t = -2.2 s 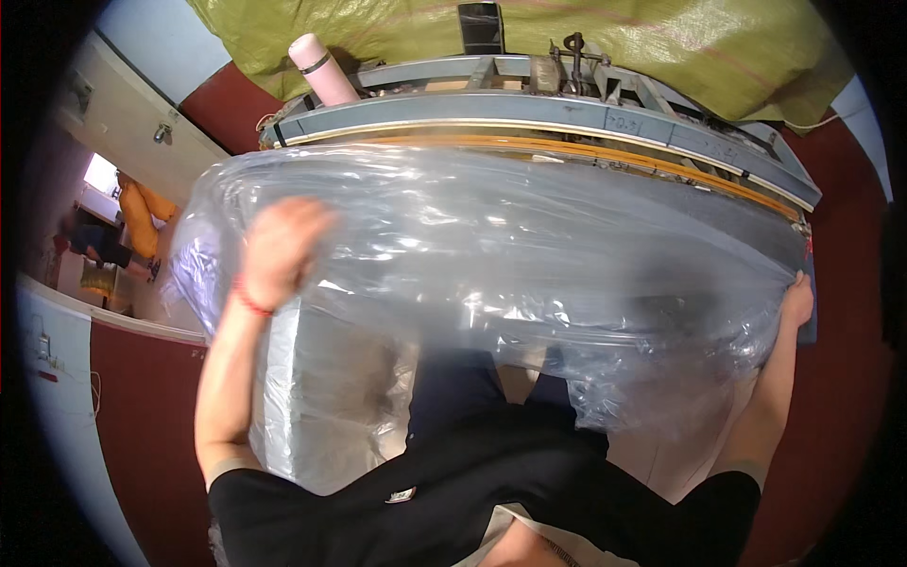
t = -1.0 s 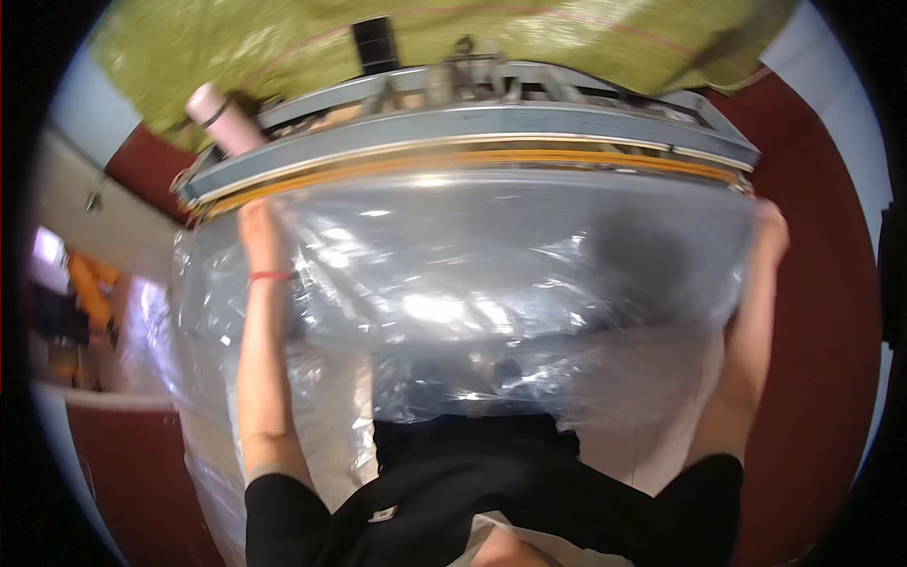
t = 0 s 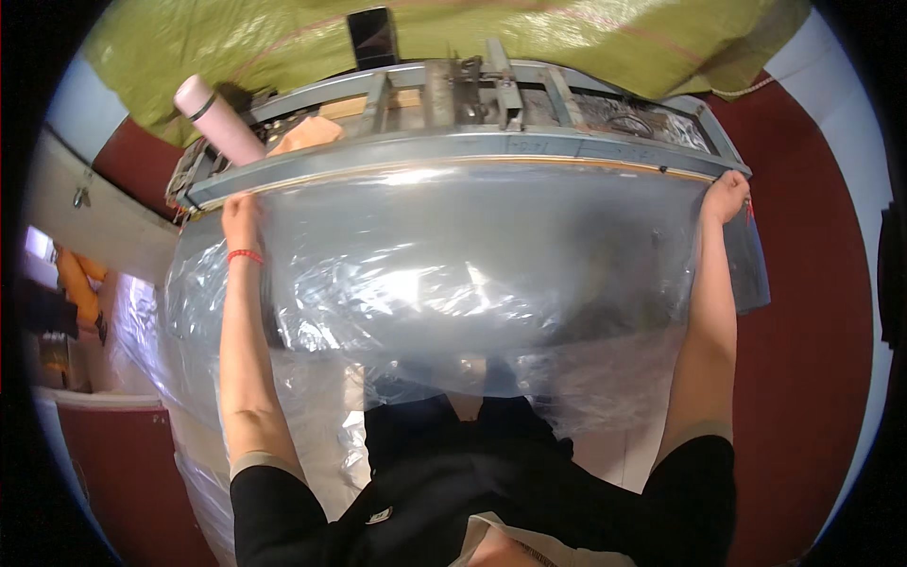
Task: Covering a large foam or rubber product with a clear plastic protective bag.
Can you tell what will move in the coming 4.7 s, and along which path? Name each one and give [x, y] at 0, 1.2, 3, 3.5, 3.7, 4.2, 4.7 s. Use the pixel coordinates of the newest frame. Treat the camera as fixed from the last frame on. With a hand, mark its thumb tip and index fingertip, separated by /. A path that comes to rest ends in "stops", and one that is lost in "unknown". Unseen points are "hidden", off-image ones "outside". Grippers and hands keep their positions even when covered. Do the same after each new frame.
clear plastic bag: [475, 276] [354, 311] [402, 320] [466, 309] [444, 325] [493, 313] [507, 309]
left hand: [248, 193]/[252, 200] [256, 267]/[256, 261] [278, 290]/[268, 274] [304, 296]/[286, 266] [245, 283]/[226, 265] [387, 385]/[360, 367] [462, 399]/[429, 348]
right hand: [727, 172]/[731, 175] [517, 191]/[529, 200] [608, 213]/[616, 221] [732, 250]/[734, 257] [729, 241]/[731, 247] stops

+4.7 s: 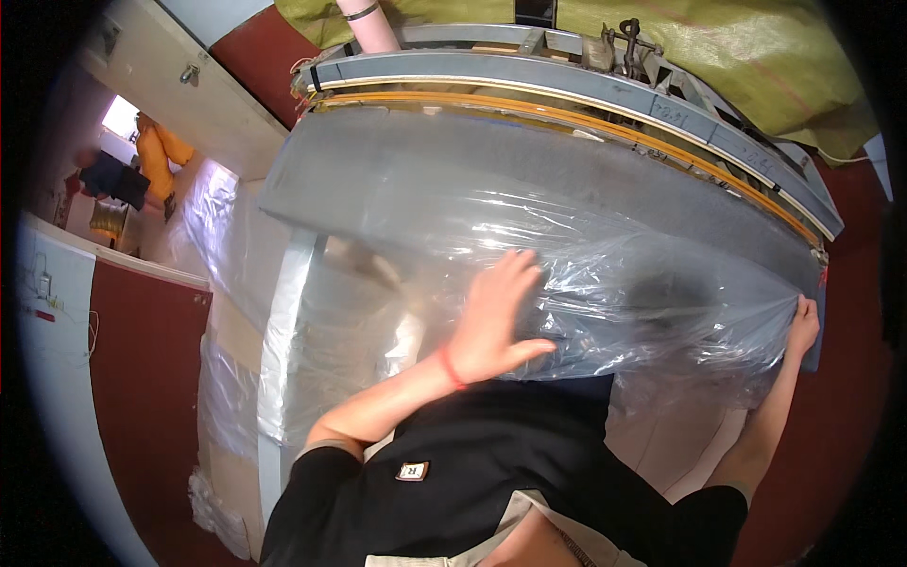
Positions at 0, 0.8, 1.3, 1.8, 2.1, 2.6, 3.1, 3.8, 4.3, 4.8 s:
clear plastic bag: [588, 291] [563, 277] [568, 283] [588, 260] [588, 253] [584, 251] [586, 269] [627, 361] [681, 498] [669, 433]
left hand: [546, 334]/[540, 270] [434, 228]/[422, 185] [420, 172]/[412, 169] [377, 109]/[383, 115] [376, 96]/[378, 104] [363, 98]/[369, 100] [316, 198]/[317, 199] [576, 331]/[588, 311] [480, 301]/[486, 288] [409, 274]/[408, 260]
right hand: [804, 296]/[804, 305] [806, 302]/[804, 310] [821, 357]/[816, 359] [817, 269]/[816, 272] [796, 224]/[794, 231] [814, 246]/[812, 245] [736, 395]/[741, 394] [691, 393]/[698, 396] unknown

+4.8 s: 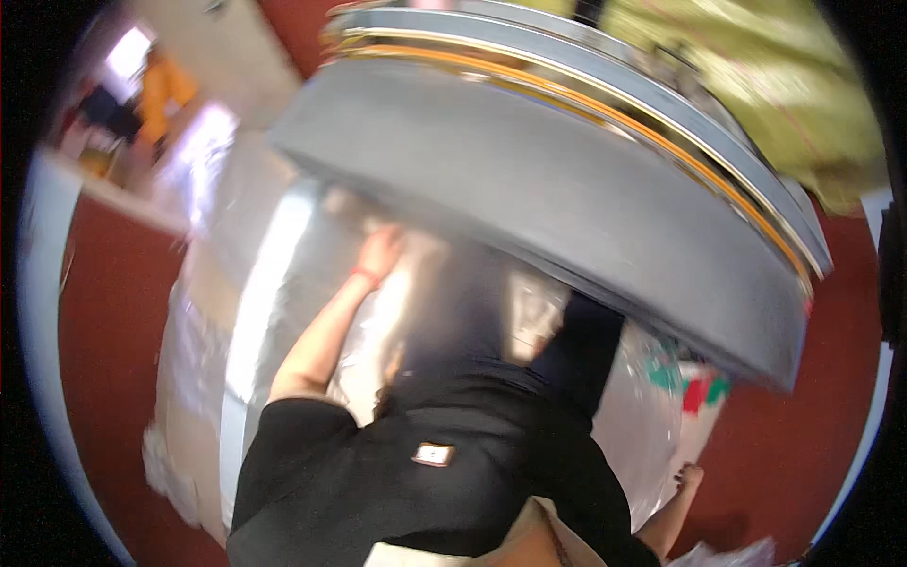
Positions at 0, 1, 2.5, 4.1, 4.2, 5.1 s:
clear plastic bag: [262, 262] [262, 262] [261, 272] [242, 269] [245, 273] [390, 329]
left hand: [400, 240]/[400, 226] [345, 297]/[345, 291] [250, 357]/[230, 351] [387, 215]/[394, 204] [387, 203]/[396, 195] [604, 270]/[588, 268]
right hand: [686, 465]/[683, 463] [476, 311]/[467, 279] [308, 224]/[317, 216] [487, 268]/[473, 256] [492, 294]/[481, 281] [628, 327]/[638, 317]

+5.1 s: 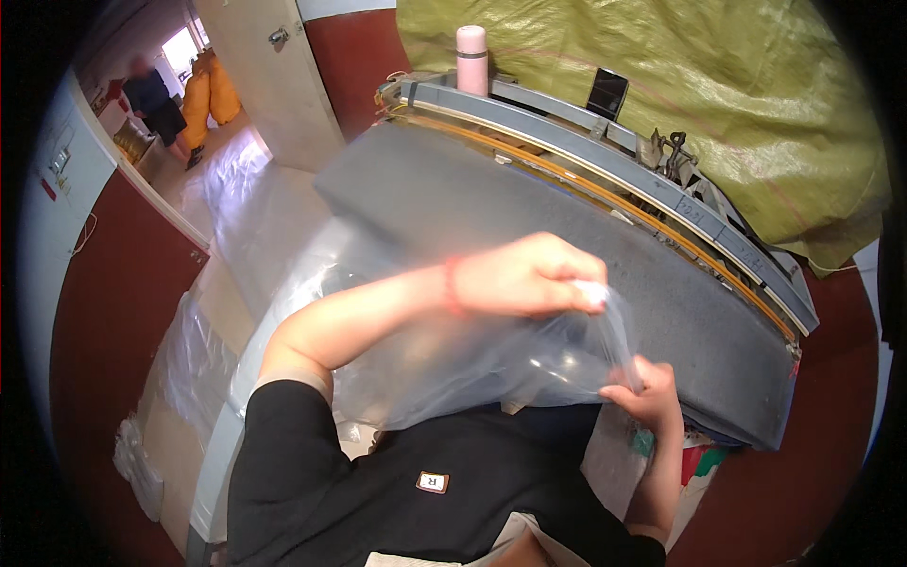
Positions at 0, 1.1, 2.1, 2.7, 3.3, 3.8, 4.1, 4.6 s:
clear plastic bag: [425, 347] [501, 279] [576, 315] [430, 292] [389, 323] [398, 300] [394, 299] [311, 305]
left hand: [595, 321]/[584, 322] [383, 164]/[367, 142] [376, 153]/[373, 135] [309, 263]/[295, 249] [230, 444]/[230, 444] [231, 432]/[226, 440] [202, 462]/[206, 460] [277, 276]/[286, 252]
right hand: [619, 387]/[629, 379] [741, 407]/[743, 407] [740, 409]/[757, 402] [755, 346]/[764, 340] [729, 278]/[745, 260] unknown

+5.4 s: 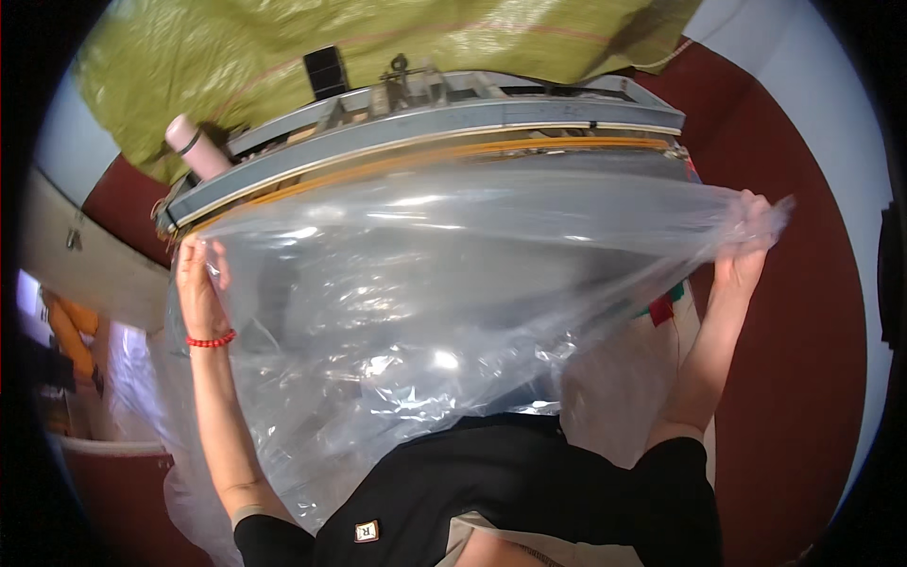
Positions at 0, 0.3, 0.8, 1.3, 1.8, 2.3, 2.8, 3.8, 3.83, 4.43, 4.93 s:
clear plastic bag: [432, 305] [476, 306] [487, 295] [478, 289] [457, 299] [350, 353] [397, 359] [407, 308] [413, 302] [452, 263] [434, 265]
left hand: [198, 242]/[204, 243] [307, 247]/[308, 257] [307, 248]/[305, 261] [301, 248]/[301, 259] [303, 274]/[307, 272] [110, 314]/[107, 308] [252, 338]/[240, 314] [232, 254]/[229, 259] [222, 249]/[221, 257] [197, 230]/[198, 237] [192, 236]/[194, 235]
right hand: [743, 207]/[740, 204] [680, 240]/[677, 251] [671, 285]/[672, 297] [642, 196]/[655, 199] [651, 191]/[657, 192] [714, 210]/[717, 212] [719, 212]/[723, 214] [739, 200]/[730, 199] [739, 192]/[729, 190] [659, 143]/[659, 149] [672, 139]/[665, 144]

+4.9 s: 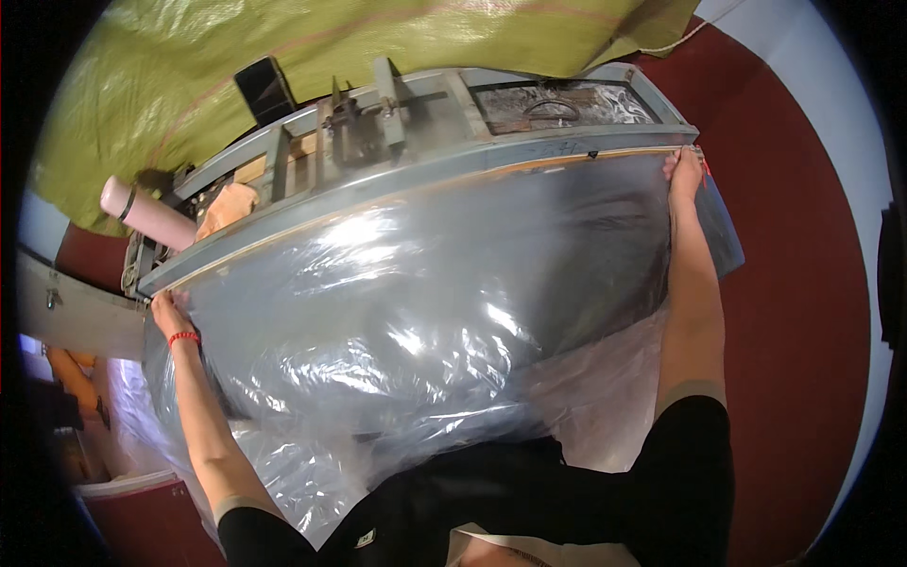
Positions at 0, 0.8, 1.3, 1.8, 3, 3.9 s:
clear plastic bag: [418, 319] [325, 448] [395, 420] [366, 408] [512, 351] [402, 360]
left hand: [164, 289]/[166, 286] [191, 409]/[194, 403] [261, 446]/[260, 444] [143, 347]/[132, 341] [630, 331]/[637, 324] [228, 397]/[214, 382]
right hand: [688, 146]/[679, 151] [288, 347]/[283, 319] [723, 221]/[721, 220] [733, 217]/[730, 220] [713, 216]/[718, 223] [719, 210]/[724, 215]

